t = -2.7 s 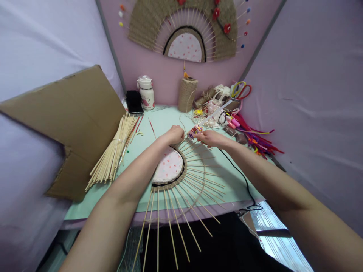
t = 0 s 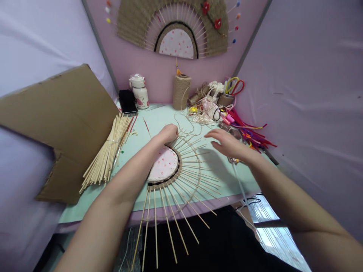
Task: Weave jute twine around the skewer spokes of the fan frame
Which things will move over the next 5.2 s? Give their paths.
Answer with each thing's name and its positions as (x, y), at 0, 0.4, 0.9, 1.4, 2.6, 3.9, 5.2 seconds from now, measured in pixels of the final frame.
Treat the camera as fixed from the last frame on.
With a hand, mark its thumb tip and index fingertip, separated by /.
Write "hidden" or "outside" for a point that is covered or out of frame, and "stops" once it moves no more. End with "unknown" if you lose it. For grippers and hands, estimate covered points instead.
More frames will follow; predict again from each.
jute twine strand: (180, 133) (181, 133) (187, 133) (184, 134) (183, 124) (176, 124) (172, 129)
left hand: (174, 136)/(177, 137) (176, 136)/(178, 136) (163, 133)/(157, 135) (167, 140)/(164, 142) (171, 139)/(165, 139) (175, 140)/(168, 141) (176, 141)/(170, 143)
right hand: (213, 142)/(203, 137) (188, 139)/(180, 138) (200, 130)/(196, 128) (199, 134)/(196, 133) (195, 118)/(196, 117) (182, 117)/(183, 118) (161, 124)/(160, 125)

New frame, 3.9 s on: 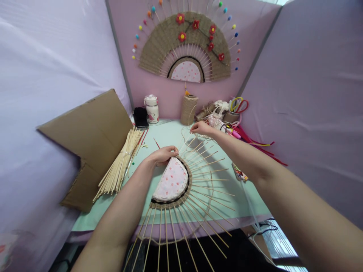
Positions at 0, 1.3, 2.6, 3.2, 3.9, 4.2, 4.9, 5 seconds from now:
jute twine strand: (185, 139) (180, 143) (177, 144) (178, 141) (191, 138) (192, 139) (184, 136) (182, 138)
left hand: (183, 154)/(177, 155) (185, 156)/(179, 157) (186, 157)/(181, 158) (187, 157)/(180, 158) (181, 150)/(179, 143) (189, 144)/(187, 135) (177, 142)/(175, 136) (173, 143)/(170, 136)
right hand: (190, 132)/(191, 133) (171, 139)/(169, 139) (162, 136)/(161, 137) (172, 136)/(164, 128) (202, 131)/(199, 128) (201, 140)/(196, 134) (202, 123)/(201, 121) (205, 120)/(203, 118)

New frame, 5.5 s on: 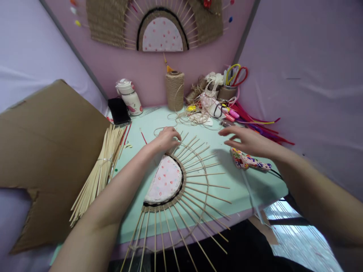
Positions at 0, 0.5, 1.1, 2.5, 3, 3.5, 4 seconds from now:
floral hot glue gun: (242, 159) (242, 159) (242, 159) (245, 158) (253, 136) (218, 122) (217, 122)
jute twine strand: (179, 139) (186, 140) (185, 139) (184, 142) (185, 137) (186, 143) (181, 141)
right hand: (224, 142)/(218, 137) (205, 149)/(200, 148) (200, 139)/(193, 135) (250, 161)/(248, 150) (247, 144)/(244, 146) (211, 129)/(215, 130) (210, 128)/(215, 131)

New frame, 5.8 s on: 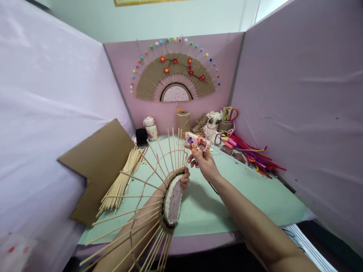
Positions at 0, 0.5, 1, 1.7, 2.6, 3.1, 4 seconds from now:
fan frame with skewer spokes: hidden hidden (163, 199) (163, 199) (164, 200) (164, 200) (180, 200)
floral hot glue gun: (198, 143) (198, 144) (200, 154) (197, 157) (196, 157) (197, 157) hidden
right hand: (192, 148)/(186, 148) (192, 150)/(186, 152) (194, 160)/(193, 170) (192, 162)/(194, 175) (192, 163)/(195, 175) (192, 162)/(195, 174) (203, 163)/(203, 162)

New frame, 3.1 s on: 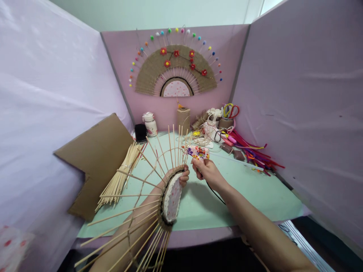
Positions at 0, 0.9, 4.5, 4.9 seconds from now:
fan frame with skewer spokes: (163, 195) (178, 196) stops
floral hot glue gun: (198, 153) hidden (223, 170) (223, 170)
jute twine strand: (175, 147) (175, 147) (163, 149) (164, 149)
left hand: (185, 167)/(186, 169) (179, 162)/(179, 165) (176, 148)/(177, 148) (176, 149)/(177, 150)
right hand: (192, 158)/(195, 170) (203, 159)/(203, 158) (183, 155)/(183, 150) (184, 156)/(183, 153)

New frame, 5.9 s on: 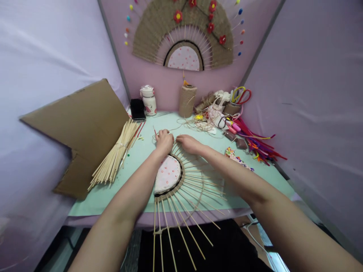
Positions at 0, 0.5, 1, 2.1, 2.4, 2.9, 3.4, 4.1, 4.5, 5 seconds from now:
floral hot glue gun: (234, 156) (234, 156) (234, 156) (234, 156) (234, 156) (231, 157) (234, 157) (173, 137) (170, 139) (170, 140)
left hand: (172, 140)/(174, 141) (171, 140)/(174, 141) (171, 139)/(173, 140) (163, 142)/(164, 141) (164, 142)/(165, 141) (160, 142)/(161, 141) (161, 142)/(161, 138) (165, 142)/(168, 142) stops
right hand: (182, 143)/(175, 143) (181, 143)/(175, 141) (181, 142)/(176, 139) (180, 141)/(175, 142) (179, 142)/(175, 143) (230, 154)/(229, 149) (234, 159)/(234, 155) (172, 135)/(178, 143) stops

